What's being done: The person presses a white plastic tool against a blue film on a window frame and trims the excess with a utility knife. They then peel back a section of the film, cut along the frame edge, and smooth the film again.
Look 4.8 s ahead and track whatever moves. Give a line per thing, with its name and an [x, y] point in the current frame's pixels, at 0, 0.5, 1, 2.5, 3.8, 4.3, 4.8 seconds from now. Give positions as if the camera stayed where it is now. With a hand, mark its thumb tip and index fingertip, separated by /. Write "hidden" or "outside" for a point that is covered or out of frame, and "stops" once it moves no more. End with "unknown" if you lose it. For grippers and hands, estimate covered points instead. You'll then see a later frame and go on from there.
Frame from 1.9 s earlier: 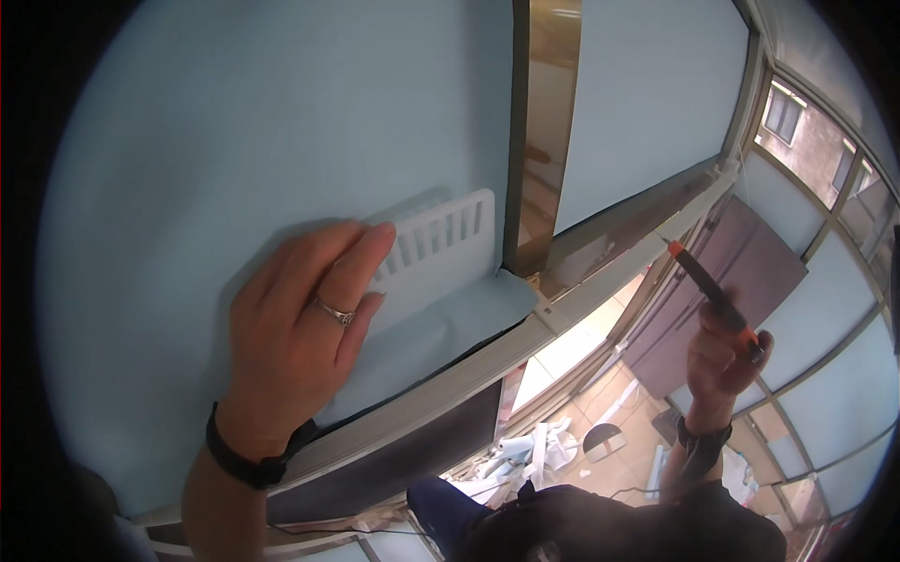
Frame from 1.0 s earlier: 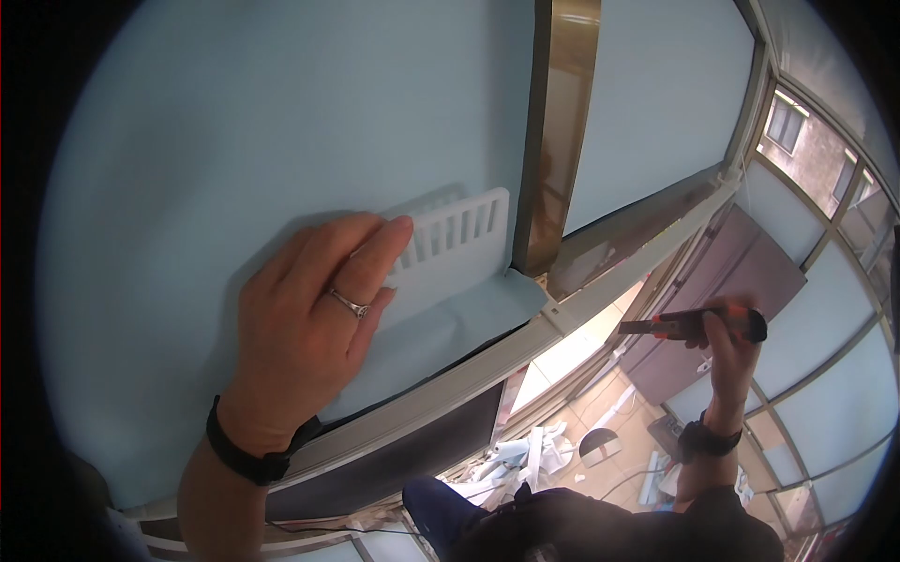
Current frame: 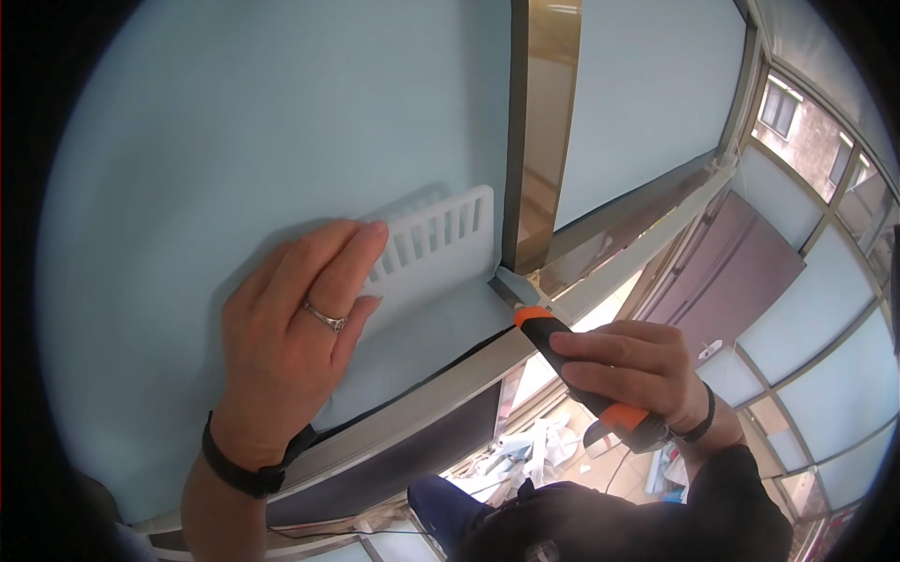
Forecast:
orange and black utility knife: [579, 365] [582, 363] [576, 364] [583, 344] [582, 332] [583, 329] [587, 326]
right hand: [581, 389]/[571, 371] [570, 398]/[577, 367] [580, 387]/[567, 369] [559, 353]/[546, 314] [549, 333]/[547, 302] [551, 330]/[545, 297] [560, 336]/[550, 301]

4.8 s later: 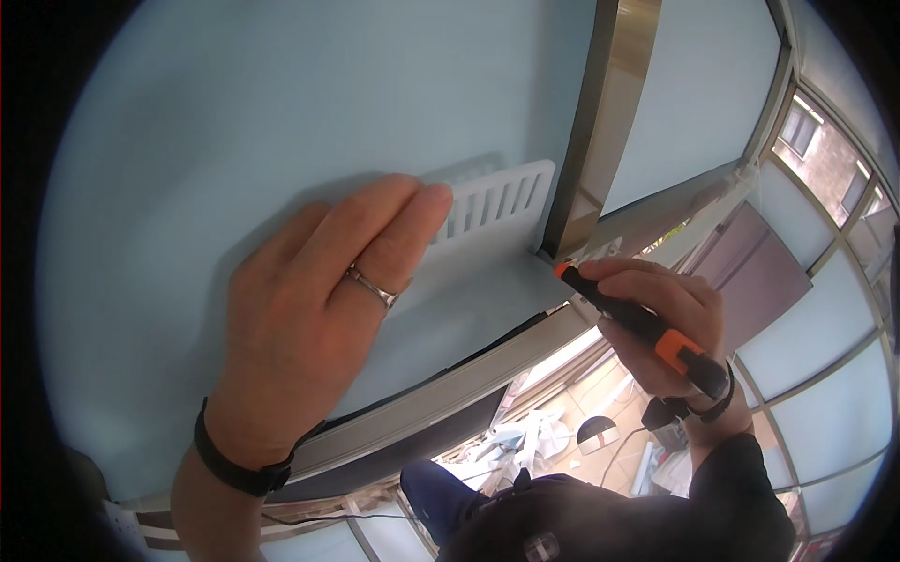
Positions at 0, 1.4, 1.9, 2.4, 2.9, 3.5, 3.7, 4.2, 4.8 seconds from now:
orange and black utility knife: [636, 320] [692, 372] [660, 361] [629, 338] [636, 344] [633, 334] [636, 327] [637, 334] [632, 339]
left hand: [383, 280]/[428, 200] [385, 278]/[446, 196] unknown
right hand: [604, 328]/[604, 290] [660, 375]/[677, 337] [625, 358]/[638, 332] [596, 339]/[606, 311] [605, 343]/[613, 320] [598, 335]/[601, 303] [596, 326]/[602, 298] [606, 337]/[609, 302] [607, 349]/[611, 317]

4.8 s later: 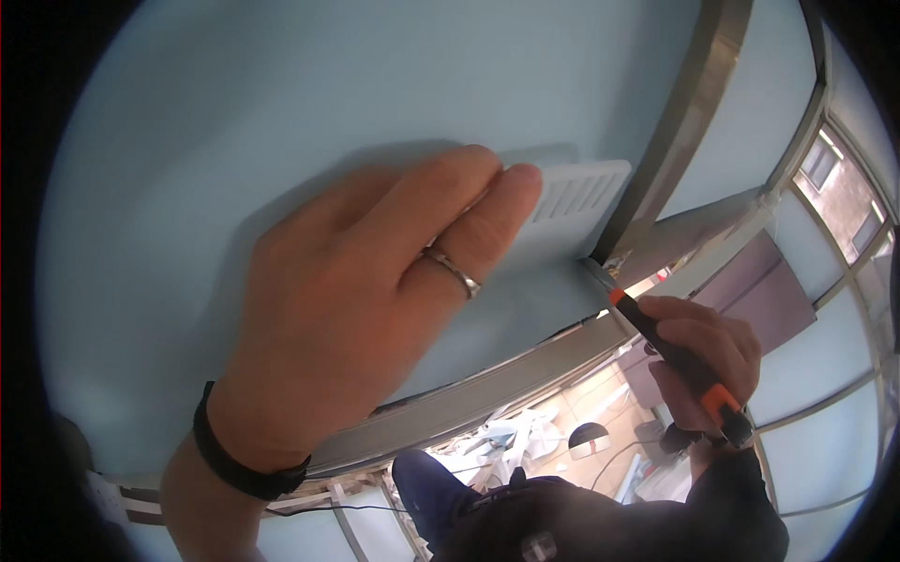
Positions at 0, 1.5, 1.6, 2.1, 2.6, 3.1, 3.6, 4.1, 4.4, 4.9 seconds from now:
white slotted plastic scraper: [526, 225] [520, 218] [518, 217] [520, 218] [524, 218] [536, 214] [501, 222] hidden hidden hidden
orange and black utility knife: [675, 354] [702, 372] [691, 364] [687, 368] [738, 363] [752, 339] [764, 323] [795, 318] [795, 313] hidden
left hand: [423, 270]/[504, 182] [432, 268]/[513, 176] [431, 269]/[508, 175] [432, 271]/[499, 166] [428, 267]/[514, 177] [464, 241]/[530, 172] [422, 251]/[424, 188] unknown
right hand: [646, 361]/[661, 330] [673, 403]/[705, 344] [658, 385]/[685, 343] [655, 376]/[675, 342] [712, 397]/[733, 342] [728, 344]/[753, 314] [743, 361]/[787, 320] [781, 346]/[807, 305] [775, 338]/[810, 300] unknown

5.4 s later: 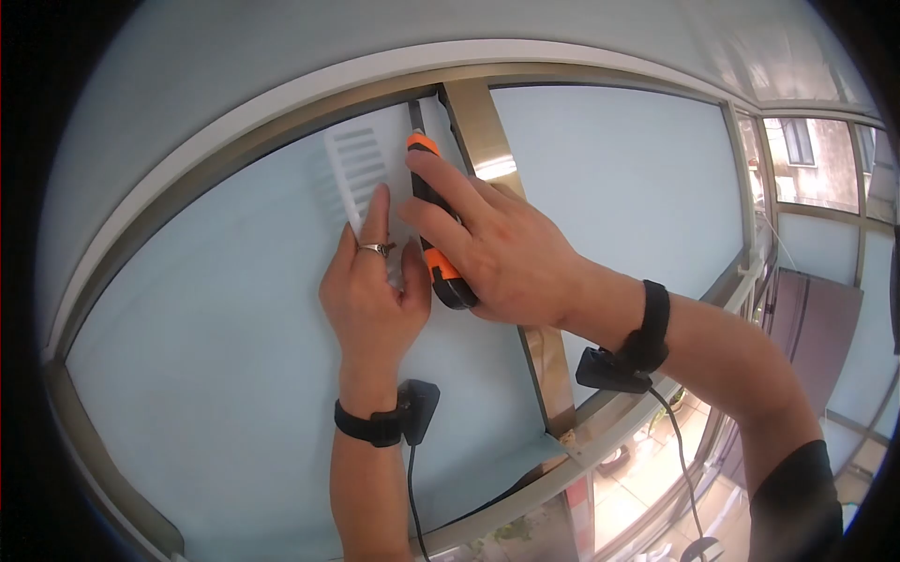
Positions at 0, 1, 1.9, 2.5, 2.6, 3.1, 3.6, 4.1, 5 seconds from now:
orange and black utility knife: [436, 211] [442, 206] [438, 209] [447, 229] [448, 233] [459, 262] [475, 302] [486, 329] [497, 355]
right hand: [451, 269]/[422, 220] [460, 256]/[420, 216] [451, 253]/[425, 217] [464, 273]/[430, 239] [465, 277]/[429, 244] [479, 307]/[435, 272] [492, 345]/[455, 318] [504, 373]/[470, 347] [509, 399]/[483, 374]

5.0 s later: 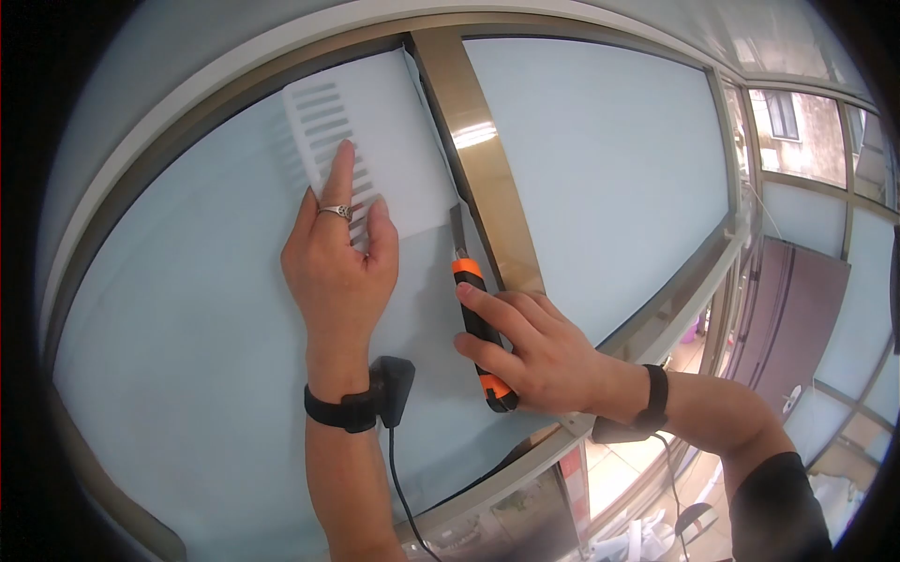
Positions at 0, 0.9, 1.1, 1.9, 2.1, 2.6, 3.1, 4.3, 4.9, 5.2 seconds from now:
white slotted plastic scraper: [367, 150] [428, 301] stops
orange and black utility knife: [480, 320] [486, 323] [489, 333] [513, 380] [511, 382] [516, 373] [548, 399] [493, 372] [497, 377] [496, 368]
left hand: [368, 206]/[356, 142] [439, 366]/[425, 315] [438, 366]/[425, 314] [441, 364]/[426, 315] stops
right hand: [496, 368]/[466, 341] [503, 371]/[472, 341] [507, 375]/[473, 349] [526, 423]/[500, 401] [524, 426]/[500, 402] [520, 436]/[509, 393] [541, 451]/[543, 391] [489, 396]/[503, 366] [494, 406]/[508, 372] [491, 393]/[506, 363]

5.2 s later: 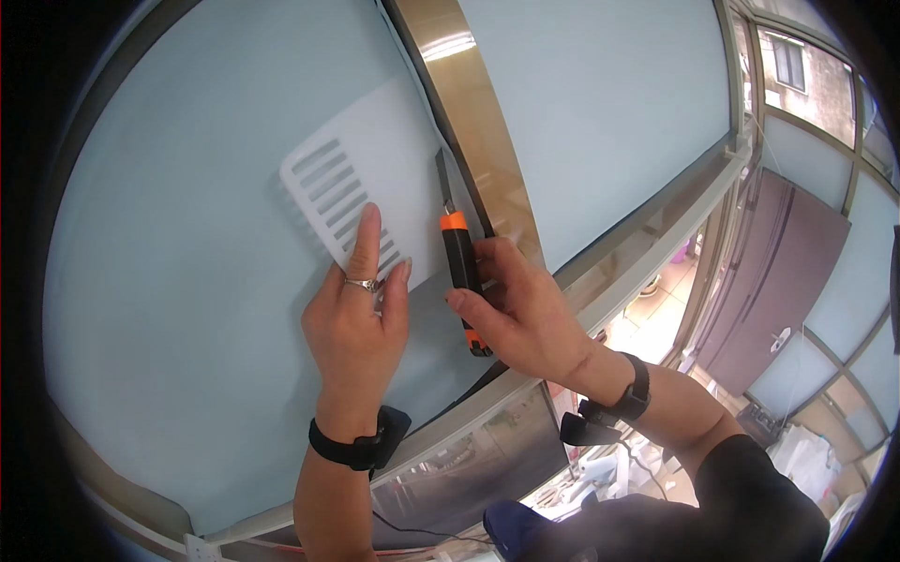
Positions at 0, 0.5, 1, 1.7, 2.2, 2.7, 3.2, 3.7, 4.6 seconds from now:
white slotted plastic scraper: [374, 184] [372, 187] [376, 186] [376, 188] [385, 208] [428, 266] stops
orange and black utility knife: [461, 266] [459, 273] [470, 301] [474, 321] [651, 307] [724, 259] [714, 235] [629, 239] [460, 253]
left hand: [393, 266]/[374, 202] [397, 270]/[375, 206] [396, 269]/[374, 207] [396, 272]/[373, 207] [401, 287]/[385, 223] [426, 359]/[444, 311] [432, 358]/[457, 324] [424, 359]/[446, 327] [423, 354]/[448, 328]
right hand: [455, 295]/[475, 259] [453, 301]/[471, 267] [459, 328]/[478, 298] [465, 344]/[483, 320] [694, 307]/[630, 260] [731, 272]/[708, 210] [705, 262]/[703, 237] [645, 249]/[625, 175] [470, 297]/[465, 240]

